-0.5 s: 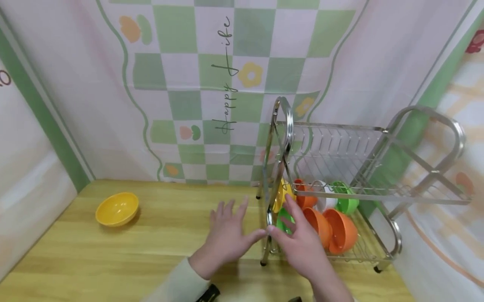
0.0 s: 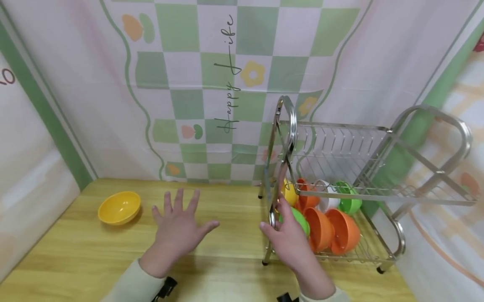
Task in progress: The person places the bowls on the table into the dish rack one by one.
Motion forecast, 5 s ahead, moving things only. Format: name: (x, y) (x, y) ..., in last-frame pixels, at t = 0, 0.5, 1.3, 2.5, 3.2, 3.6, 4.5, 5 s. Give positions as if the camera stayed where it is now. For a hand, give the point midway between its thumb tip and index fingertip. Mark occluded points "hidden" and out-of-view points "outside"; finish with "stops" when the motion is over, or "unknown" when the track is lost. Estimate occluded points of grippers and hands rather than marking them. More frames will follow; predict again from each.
yellow plastic bowl: (119, 208) (119, 208) (119, 208) (125, 209) (136, 209) (146, 209) (189, 219) (216, 236)
left hand: (219, 205) (176, 204) (102, 211) (121, 211) (131, 208) (142, 206) (186, 212) (211, 226)
right hand: (279, 205) (279, 209) (279, 210) (280, 211) (280, 210) (281, 210) (275, 228) (258, 222)

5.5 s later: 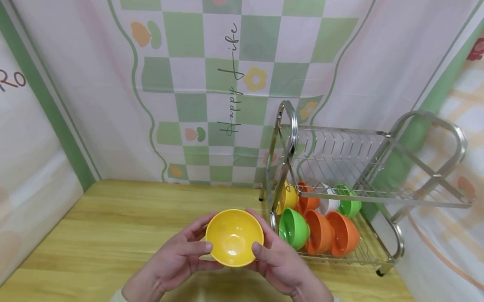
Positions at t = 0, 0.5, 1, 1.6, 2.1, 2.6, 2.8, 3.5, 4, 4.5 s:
yellow plastic bowl: (234, 237) (243, 238) (289, 241) (374, 227) (388, 231) (369, 232) (368, 232) (364, 232) stops
left hand: (227, 229) (237, 230) (258, 217) (281, 213) (285, 217) stops
right hand: (258, 224) (267, 223) (314, 225) (394, 219) (398, 223) (373, 228) (370, 229) (367, 230) (371, 229) (371, 229)

